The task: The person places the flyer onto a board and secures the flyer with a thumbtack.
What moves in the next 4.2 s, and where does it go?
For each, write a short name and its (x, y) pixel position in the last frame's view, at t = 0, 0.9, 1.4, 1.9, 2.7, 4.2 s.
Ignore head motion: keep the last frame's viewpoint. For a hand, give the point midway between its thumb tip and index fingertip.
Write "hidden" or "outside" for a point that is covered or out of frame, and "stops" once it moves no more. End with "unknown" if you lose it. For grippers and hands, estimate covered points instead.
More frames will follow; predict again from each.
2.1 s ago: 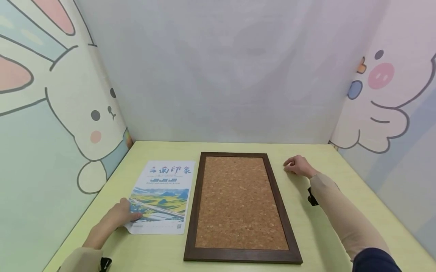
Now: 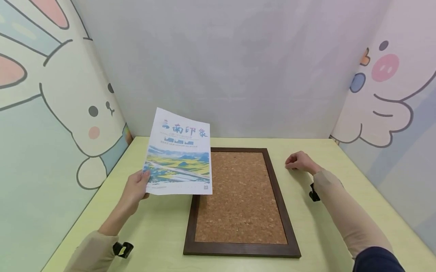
printed landscape flyer: (178, 153) (217, 165) (232, 174) (236, 183) (235, 184) (237, 188)
left hand: (149, 173) (191, 183) (205, 188) (213, 194) (210, 195) unknown
right hand: (289, 167) (289, 167) (289, 166) (289, 167) (287, 165) (240, 148)

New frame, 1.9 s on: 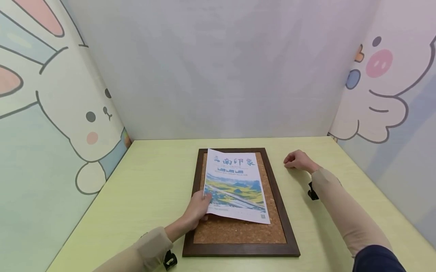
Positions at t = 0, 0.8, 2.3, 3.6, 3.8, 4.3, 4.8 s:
small thumbtack: hidden hidden (237, 149) (228, 155) (228, 156) (228, 156) hidden
right hand: (287, 166) (286, 164) (237, 149) (228, 156) stops

